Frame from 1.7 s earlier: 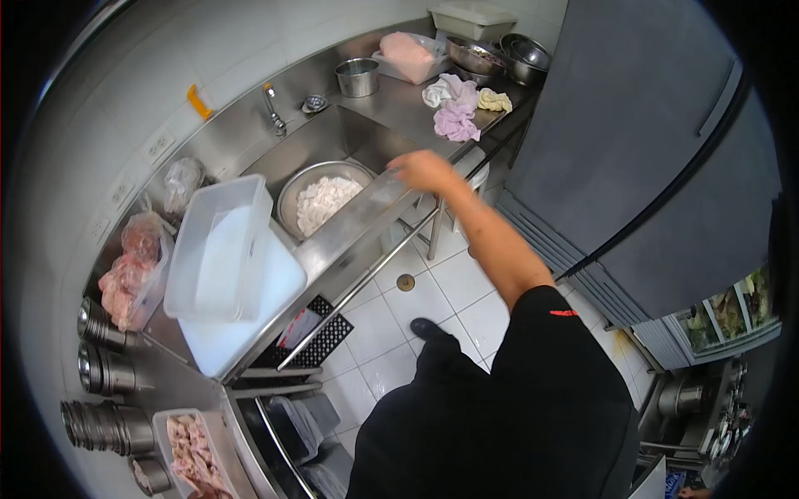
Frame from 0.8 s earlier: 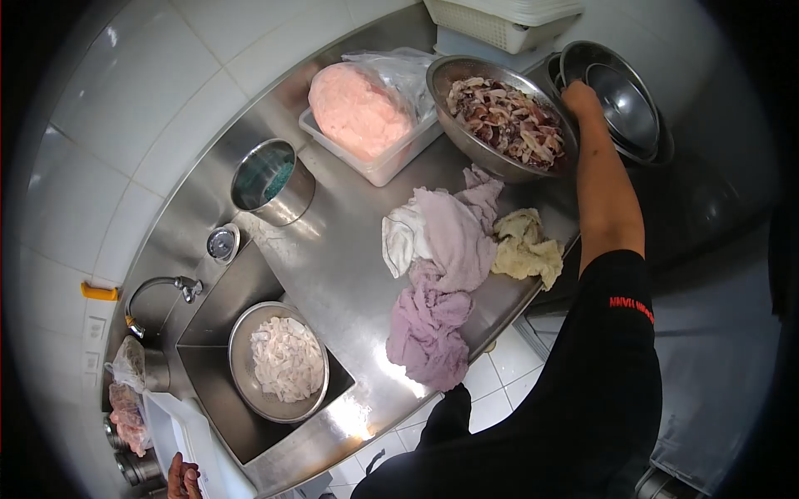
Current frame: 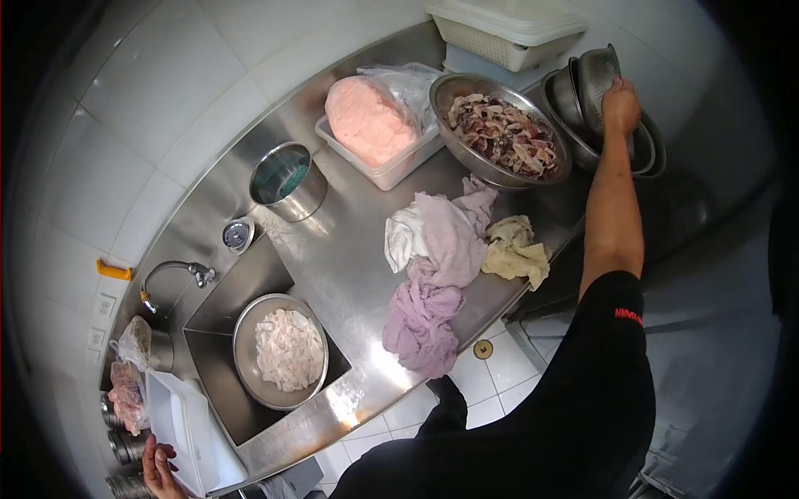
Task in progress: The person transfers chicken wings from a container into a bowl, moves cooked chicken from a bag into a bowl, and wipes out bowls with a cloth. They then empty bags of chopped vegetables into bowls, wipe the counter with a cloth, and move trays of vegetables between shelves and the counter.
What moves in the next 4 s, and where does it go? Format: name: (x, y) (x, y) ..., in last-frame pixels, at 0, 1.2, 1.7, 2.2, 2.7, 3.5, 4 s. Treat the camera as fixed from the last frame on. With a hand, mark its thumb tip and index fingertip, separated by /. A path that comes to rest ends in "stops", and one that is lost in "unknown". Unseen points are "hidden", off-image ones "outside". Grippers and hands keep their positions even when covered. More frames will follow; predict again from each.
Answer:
large steel colander: (592, 90) outside outside outside (145, 461) (160, 475) (179, 485)
clear plastic drip tub: (185, 430) (185, 430) (185, 430) (185, 430) (188, 423) (195, 464) (213, 487)
left hand: (159, 453)/(152, 437) outside outside outside outside outside outside
right hand: (616, 79)/(619, 85) outside outside (128, 477)/(120, 462) (157, 404)/(159, 361) (158, 439)/(154, 423) (166, 462)/(160, 453)

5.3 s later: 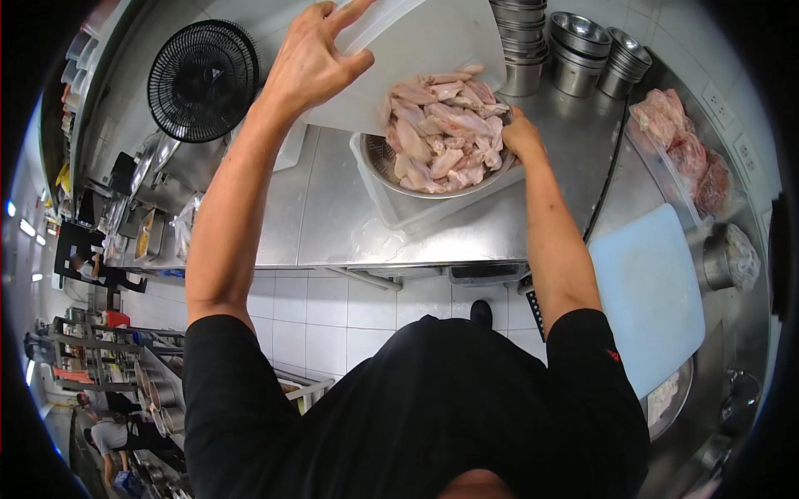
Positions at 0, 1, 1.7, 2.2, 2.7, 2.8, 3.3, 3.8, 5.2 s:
large steel colander: (434, 150) (437, 148) (444, 151) (444, 151) (444, 151) (444, 151) (444, 151) (439, 116) (448, 142)
translucent plastic chicken container: (406, 60) (369, 62) (694, 401) hidden hidden hidden hidden hidden hidden
clear plastic drip tub: (431, 178) (449, 162) (449, 162) (449, 162) (449, 162) (449, 162) (449, 162) (449, 162) (437, 170)
pile of raw chicken wings: (443, 131) (435, 150) (446, 151) (446, 151) (446, 151) (446, 151) (446, 154) (439, 114) (452, 147)
small steel bowl: (581, 31) (581, 31) (581, 31) (581, 31) (578, 33) (578, 32) (601, 20) (575, 113) hidden
left hand: (365, 58)/outside (270, 66)/(254, 3) (545, 204)/(543, 168) (375, 178)/(353, 169) (388, 167)/(370, 168) (389, 180)/(373, 184) (406, 183)/(411, 181) (389, 164)/(405, 156) (389, 224)/(373, 212)
right hand: (508, 130)/(514, 112) (464, 130)/(470, 108) (678, 467)/(690, 463) (728, 260)/(734, 252) (583, 47)/(588, 39) (586, 46)/(589, 39) (618, 21)/(624, 22) (601, 153)/(600, 143) (534, 152)/(528, 129)

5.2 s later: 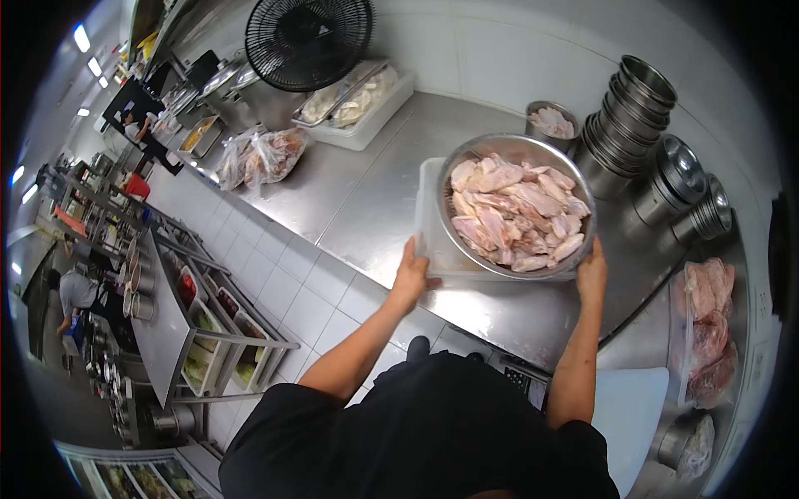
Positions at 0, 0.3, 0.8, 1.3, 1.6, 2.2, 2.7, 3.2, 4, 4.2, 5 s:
large steel colander: (517, 206) (500, 182) (459, 122) (456, 98) stops
clear plastic drip tub: (493, 225) (485, 204) (453, 147) (454, 123) stops
pile of raw chicken wings: (518, 212) (501, 187) (459, 127) (455, 100) stops
left hand: (425, 257)/(415, 236) (408, 211)/(406, 196) (382, 137)/(384, 133) (388, 117)/(377, 119) (312, 127)/(308, 122) (288, 8)/outside (288, 8)/outside (260, 24)/(253, 5) (319, 302)/(316, 295) (315, 298)/(315, 292) (282, 145)/(279, 144)
right hand: (588, 256)/(594, 231) (562, 240)/(578, 216) (483, 180)/(513, 158) (477, 144)/(503, 129) (483, 151)/(513, 132) (484, 163)/(516, 145) (551, 190)/(586, 179) (706, 305)/(728, 307) (713, 298)/(716, 283) (712, 295)/(725, 290) (445, 243)/(458, 230)

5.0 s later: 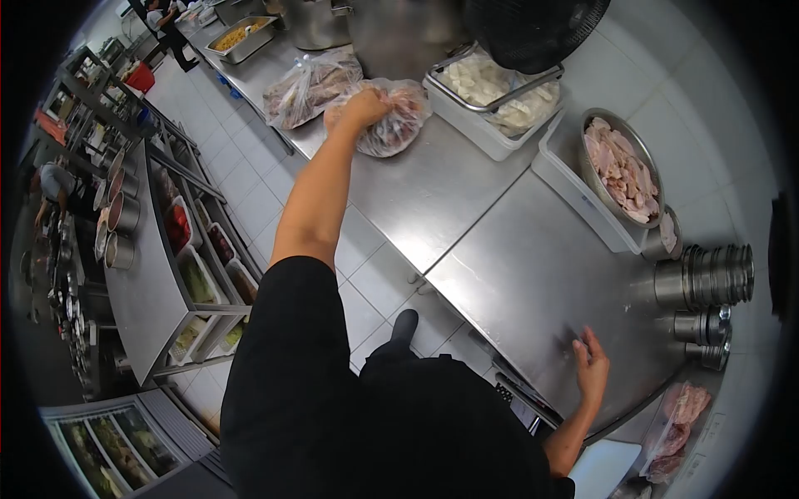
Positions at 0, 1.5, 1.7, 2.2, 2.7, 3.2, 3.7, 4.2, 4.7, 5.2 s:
plastic bag of cooked chicken: (381, 119) (591, 305) (604, 318) (624, 336) (613, 346) (623, 353) (623, 353) hidden hidden hidden
left hand: (389, 103)/(380, 97) (643, 284)/(650, 261) (642, 315)/(645, 292) (662, 315)/(654, 303) (607, 270)/(603, 266) (568, 472)/(582, 468) outside unknown
right hand: (578, 343)/(588, 329) (631, 303)/(635, 303) (651, 317)/(653, 309) (681, 346)/(682, 336) (601, 416)/(608, 404) outside outside unknown

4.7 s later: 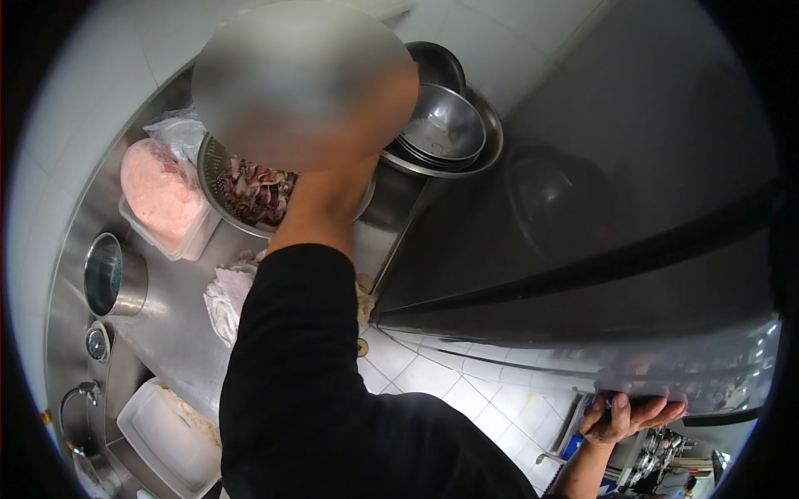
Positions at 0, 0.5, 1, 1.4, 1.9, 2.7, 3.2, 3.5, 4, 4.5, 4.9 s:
steel mixing bowl: (434, 65) (436, 64) (434, 63) (433, 46) (439, 77) (435, 110) (436, 98) (436, 95) (431, 114) stops
left hand: (415, 89)/(407, 61) (415, 56)/(408, 33) (384, 75)/(378, 64) (393, 23)/outside (396, 73)/(410, 52) (390, 99)/(381, 98) (396, 74)/(396, 73) (391, 82)/(388, 85) (379, 93)/(377, 94) (382, 92)/(378, 91) (391, 86)/(382, 84)
right hand: (607, 403)/(619, 388) (612, 403)/(632, 398) (602, 390)/(625, 387) (610, 395)/(614, 385) (610, 400)/(610, 385) (607, 400)/(638, 388) (611, 399)/(619, 380) (610, 401)/(616, 382) (610, 400)/(616, 382) (610, 405)/(624, 384) (613, 396)/(622, 385)

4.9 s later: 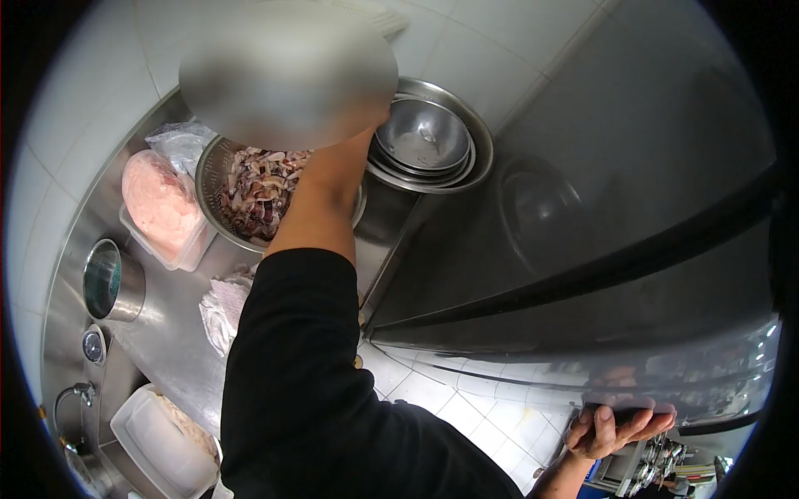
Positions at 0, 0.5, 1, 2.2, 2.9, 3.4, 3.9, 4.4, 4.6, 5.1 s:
steel mixing bowl: (422, 133) (427, 133) (435, 132) outside (149, 443) hidden hidden hidden hidden hidden
stack of steel bowls: (421, 151) (424, 150) (426, 147) outside outside hidden outside stops
left hand: (383, 108)/(375, 106) (372, 119)/(368, 118) (379, 121)/(374, 122) outside outside unknown
right hand: (596, 411)/(603, 401) (596, 414)/(613, 403) (591, 417)/(606, 399) (230, 476)/(221, 462) (152, 443)/(130, 430) unknown

